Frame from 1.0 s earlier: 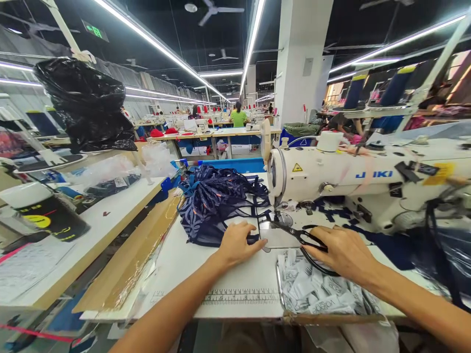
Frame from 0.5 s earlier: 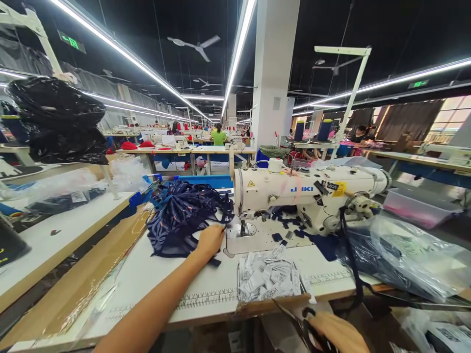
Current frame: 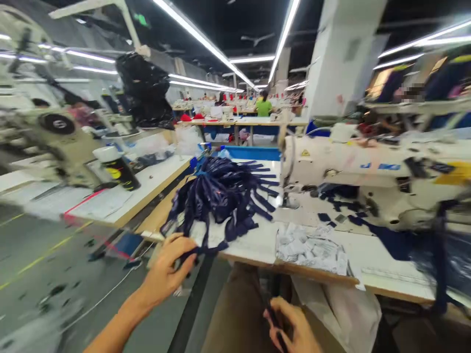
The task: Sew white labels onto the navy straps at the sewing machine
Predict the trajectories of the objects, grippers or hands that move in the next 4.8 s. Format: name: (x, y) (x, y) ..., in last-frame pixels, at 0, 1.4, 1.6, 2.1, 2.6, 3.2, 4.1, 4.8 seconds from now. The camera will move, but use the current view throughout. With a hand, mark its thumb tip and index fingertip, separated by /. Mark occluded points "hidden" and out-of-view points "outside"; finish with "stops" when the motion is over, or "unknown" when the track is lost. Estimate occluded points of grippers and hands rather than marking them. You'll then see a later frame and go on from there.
black-handled scissors: (272, 316) (252, 314) (255, 307) (260, 302) (259, 308) (267, 307) (268, 305) (267, 301)
bundle of navy straps: (219, 194) (225, 207) stops
left hand: (193, 254)/(197, 253) (224, 284)/(225, 291) (228, 290)/(230, 292) (230, 276)/(222, 270) (243, 279)/(245, 272) (244, 290)/(243, 295) (242, 281)/(248, 264) (245, 269)/(242, 275)
right hand: (262, 329)/(259, 325) (253, 322)/(247, 332) (253, 319)/(251, 329) (255, 304)/(256, 319) (250, 317)/(256, 326) (268, 318)/(263, 331) (266, 311)/(261, 323) (268, 308)/(258, 323)

